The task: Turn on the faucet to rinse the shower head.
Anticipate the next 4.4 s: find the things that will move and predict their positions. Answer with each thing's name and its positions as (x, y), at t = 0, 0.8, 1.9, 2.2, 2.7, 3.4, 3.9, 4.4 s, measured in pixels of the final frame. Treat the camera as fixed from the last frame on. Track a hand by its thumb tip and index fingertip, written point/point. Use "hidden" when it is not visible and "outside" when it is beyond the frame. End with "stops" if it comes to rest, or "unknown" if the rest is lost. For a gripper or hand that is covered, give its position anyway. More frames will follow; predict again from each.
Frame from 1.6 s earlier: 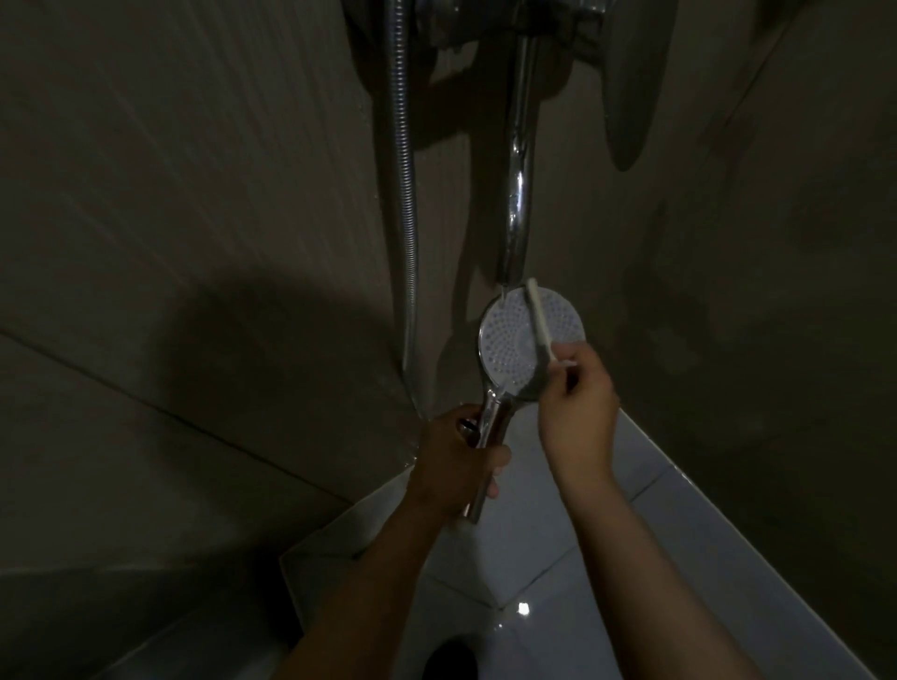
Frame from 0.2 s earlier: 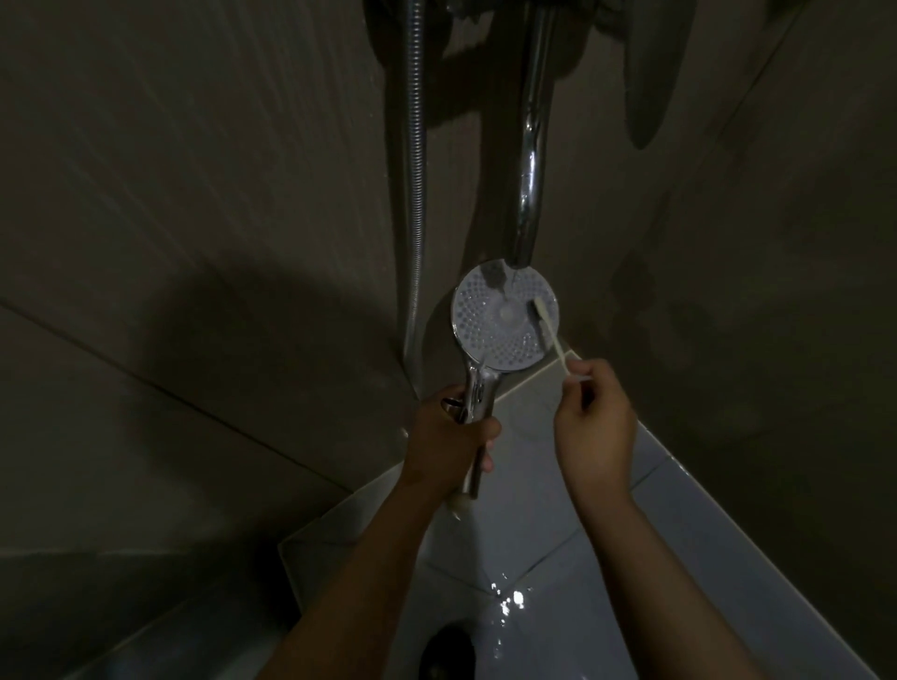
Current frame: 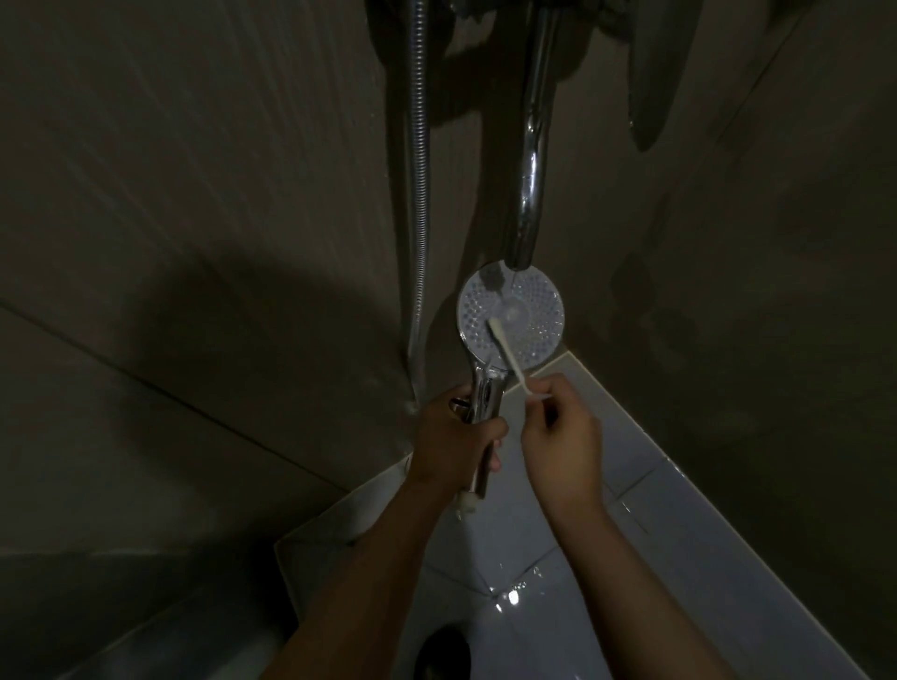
chrome handheld shower head: (499, 348) (499, 348) (524, 366) (501, 368) (528, 312) (517, 363) (580, 377) (826, 152)
white toothbrush with dark bristles: (514, 363) (517, 350) (596, 359) (595, 359) (601, 348) (574, 348) (711, 333) outside
flexible metal shower hose: (419, 280) (421, 285) (414, 293) (419, 294) (409, 286) (412, 307) (418, 316) (466, 362)
left hand: (498, 427)/(493, 420) (493, 430)/(490, 421) (516, 441)/(514, 428) (503, 449)/(498, 428) (520, 388)/(511, 368) (504, 446)/(507, 421) (546, 478)/(553, 437) (741, 332)/(758, 286)
right hand: (539, 396)/(523, 391) (541, 384)/(525, 374) (597, 390)/(590, 393) (598, 389)/(589, 393) (602, 377)/(596, 384) (576, 376)/(565, 378) (711, 376)/(694, 375) outside

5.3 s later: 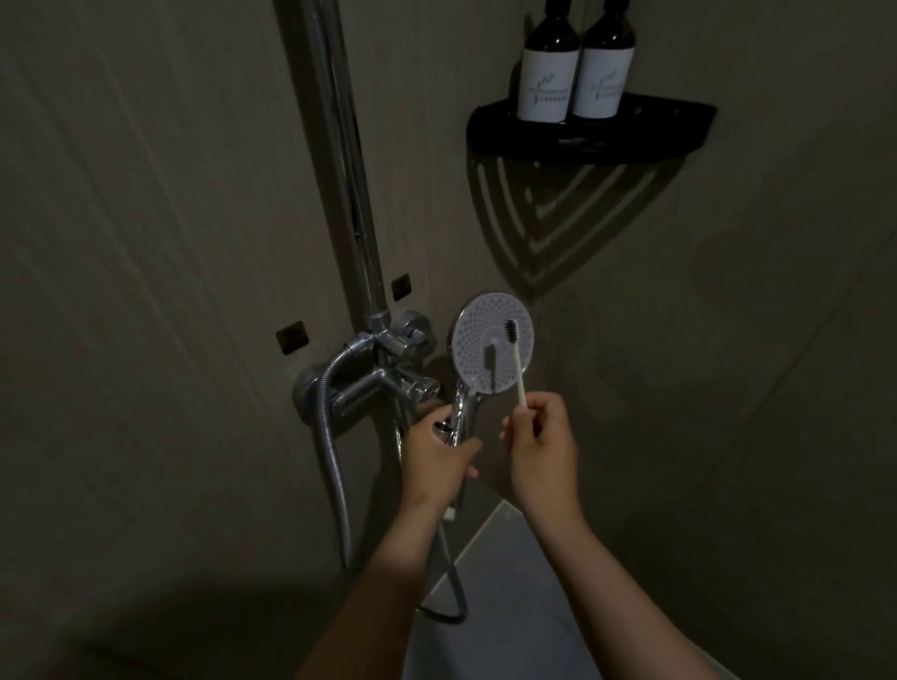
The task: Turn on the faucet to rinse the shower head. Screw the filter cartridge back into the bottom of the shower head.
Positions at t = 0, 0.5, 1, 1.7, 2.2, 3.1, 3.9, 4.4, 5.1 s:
chrome handheld shower head: (479, 373) (481, 385) (481, 380) (773, 372) outside outside outside outside outside
white toothbrush with dark bristles: (520, 379) (518, 377) (521, 386) outside outside outside outside outside outside
flexible metal shower hose: (346, 554) (340, 559) (344, 567) outside outside outside outside outside outside
left hand: (478, 443)/(476, 417) (473, 452)/(469, 422) (486, 451)/(481, 435) (820, 508)/(782, 475) outside outside outside outside outside
right hand: (521, 403)/(515, 409) (520, 403)/(510, 403) (527, 414)/(517, 419) (851, 467)/(858, 516) outside outside outside outside outside

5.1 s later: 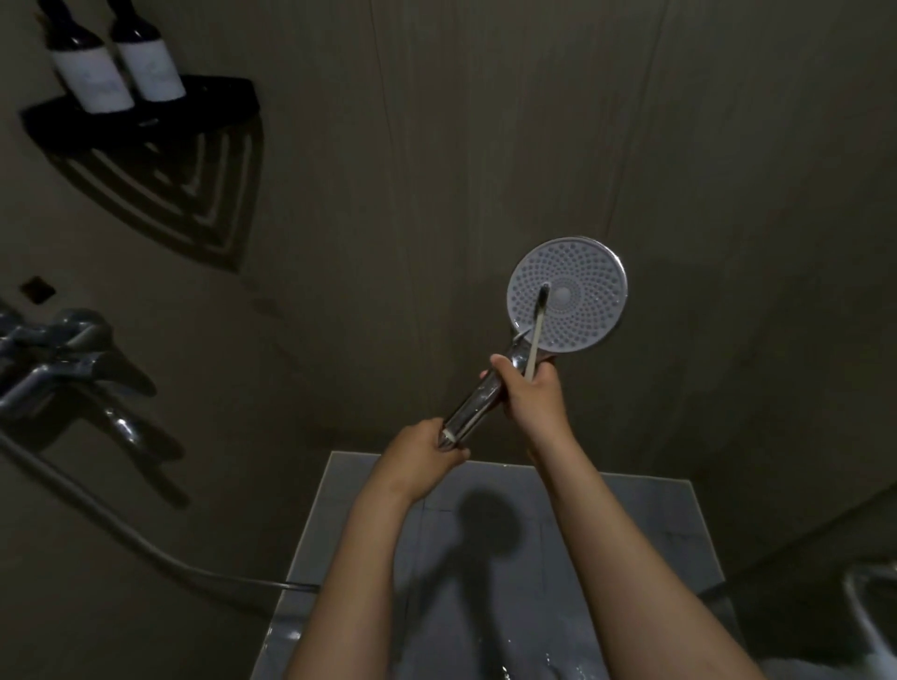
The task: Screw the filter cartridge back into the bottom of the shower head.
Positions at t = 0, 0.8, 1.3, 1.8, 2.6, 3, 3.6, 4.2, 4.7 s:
chrome handheld shower head: (547, 329) (575, 331) (574, 341) (582, 342) (580, 336) (573, 339) stops
white toothbrush with dark bristles: (535, 344) (568, 348) (572, 356) stops
flexible metal shower hose: (175, 565) (177, 554) (178, 559) (183, 541) (182, 553) (178, 543) (179, 571) (179, 553) (177, 568)
left hand: (469, 449)/(456, 439) (456, 433)/(449, 432) (462, 421)/(452, 420) (456, 415)/(463, 414) (452, 410)/(456, 407) (457, 424)/(447, 406) (457, 420)/(453, 428) (451, 412)/(451, 435) (457, 414)/(451, 409)
right hand: (493, 355)/(497, 366) (519, 349)/(521, 351) (525, 353)/(540, 355) (534, 353)/(544, 356) (534, 347)/(542, 349) (527, 351)/(538, 350) stops

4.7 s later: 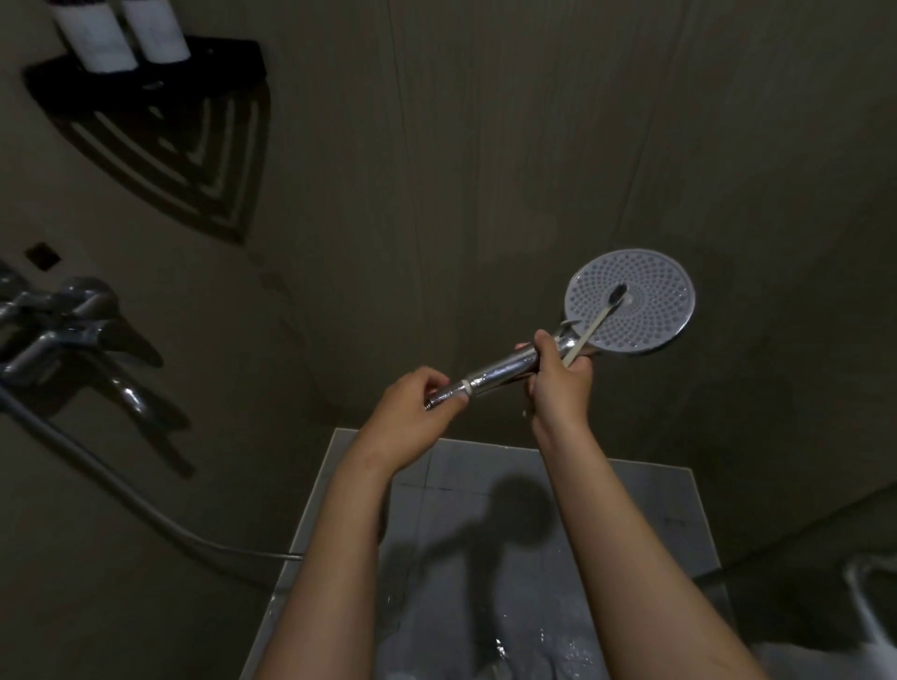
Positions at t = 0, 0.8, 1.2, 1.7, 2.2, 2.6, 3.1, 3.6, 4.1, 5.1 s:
chrome handheld shower head: (586, 327) (584, 325) (582, 324) (584, 328) (580, 325) (583, 324) (578, 320) (572, 310) (580, 303) (581, 307)
white toothbrush with dark bristles: (584, 339) (581, 338) (581, 336) (581, 341) (579, 339) (580, 337) (573, 333) (574, 326) stops
flexible metal shower hose: (182, 534) (180, 534) (178, 530) (175, 524) (177, 529) (177, 530) (181, 520) (177, 529) (183, 539) (195, 549)
left hand: (463, 393)/(457, 388) (451, 380)/(454, 406) (465, 407)/(446, 385) (461, 406)/(454, 400) (451, 394)/(464, 414) (468, 408)/(455, 395) (451, 400)/(453, 410) (452, 386)/(463, 419) (465, 399)/(455, 410) (477, 408)/(461, 419)
right hand: (538, 337)/(549, 339) (536, 336)/(548, 337) (534, 334)/(544, 336) (537, 340)/(545, 341) (534, 338)/(545, 340) (534, 335)/(544, 335) (528, 329)/(529, 331) (526, 323)/(526, 328) (532, 318)/(537, 321) (542, 323)/(545, 325)

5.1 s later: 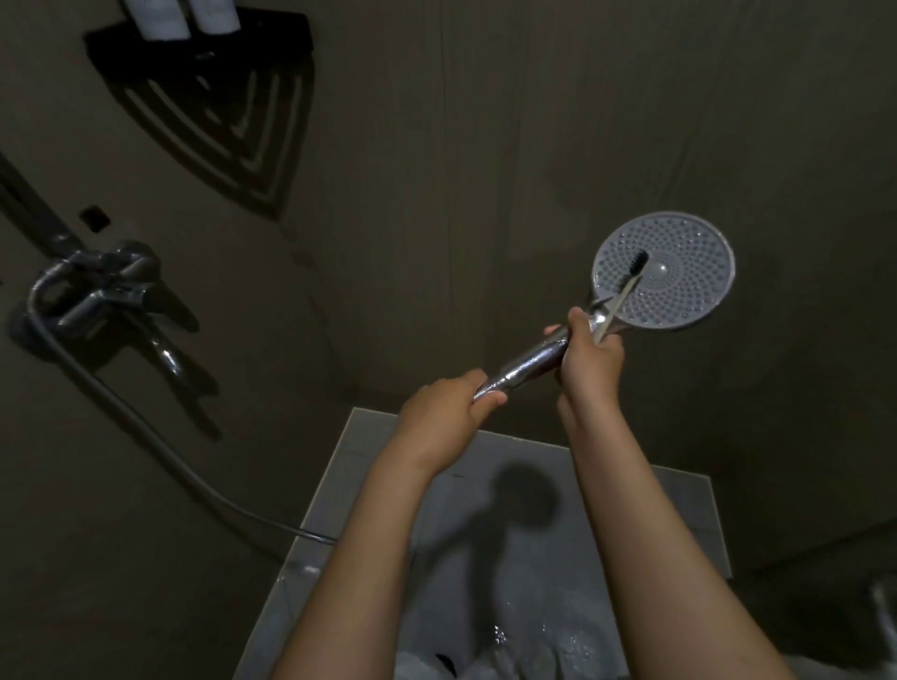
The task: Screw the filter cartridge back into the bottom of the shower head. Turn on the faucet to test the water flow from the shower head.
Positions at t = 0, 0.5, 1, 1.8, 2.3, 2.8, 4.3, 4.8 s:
chrome handheld shower head: (617, 297) (584, 268) (588, 272) (527, 255) (389, 226) (283, 81) (190, 231) (214, 234)
white toothbrush with dark bristles: (611, 313) (588, 283) (587, 284) (524, 273) (407, 297) (311, 157) (221, 276) (238, 277)
flexible metal shower hose: (227, 502) (231, 484) (230, 509) (266, 508) (255, 543) (171, 468) (178, 461) (185, 459)
left hand: (503, 391)/(487, 402) (498, 394)/(507, 418) (503, 391)/(487, 392) (497, 378)/(469, 402) (404, 358)/(395, 322) (304, 237)/(316, 231) (100, 263)/(142, 261) (108, 253)/(109, 247)
right hand: (575, 312)/(578, 314) (546, 287)/(541, 297) (552, 292)/(554, 301) (485, 293)/(480, 300) (374, 324)/(365, 321) (280, 187)/(278, 204) (196, 299)/(196, 303) (210, 297)/(215, 304)

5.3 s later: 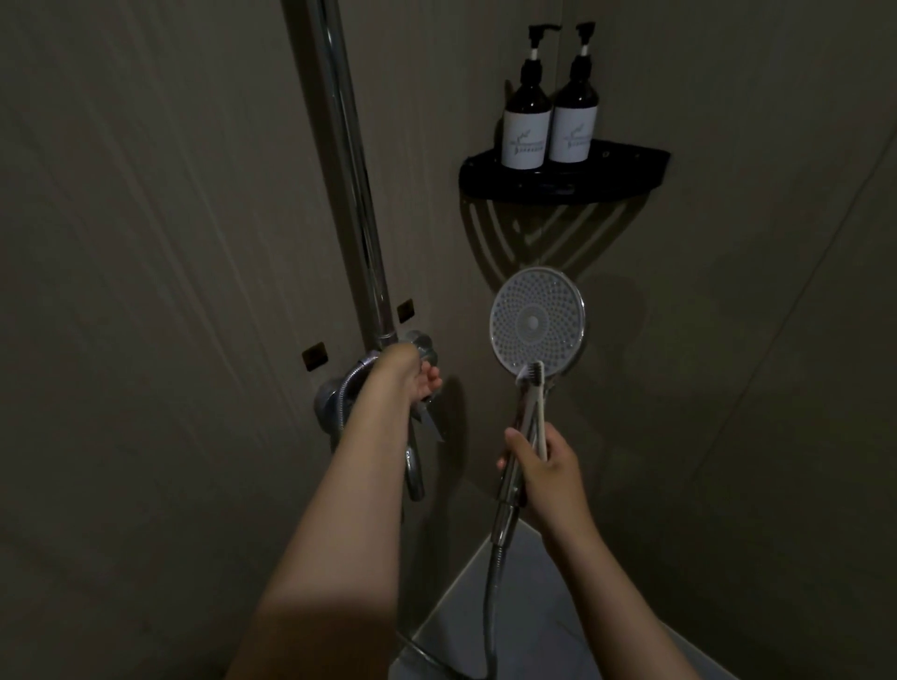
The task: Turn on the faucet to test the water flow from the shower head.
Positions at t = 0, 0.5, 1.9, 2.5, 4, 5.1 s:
chrome handheld shower head: (533, 360) (536, 353) (548, 346) (530, 351) (774, 467) (784, 501)
white toothbrush with dark bristles: (542, 416) (546, 409) (554, 398) (537, 404) (783, 540) (786, 571)
flexible metal shower hose: (435, 662) (447, 630) (441, 627) (426, 633) outside outside
left hand: (415, 355)/(432, 358) (411, 350)/(422, 345) (413, 362)/(423, 349) (415, 359)/(429, 359) (454, 446)/(463, 432) (452, 439)/(455, 436)
right hand: (507, 431)/(505, 433) (512, 423)/(512, 430) (521, 411)/(520, 416) (505, 419)/(502, 424) (728, 540)/(729, 549) (723, 559)/(735, 571)

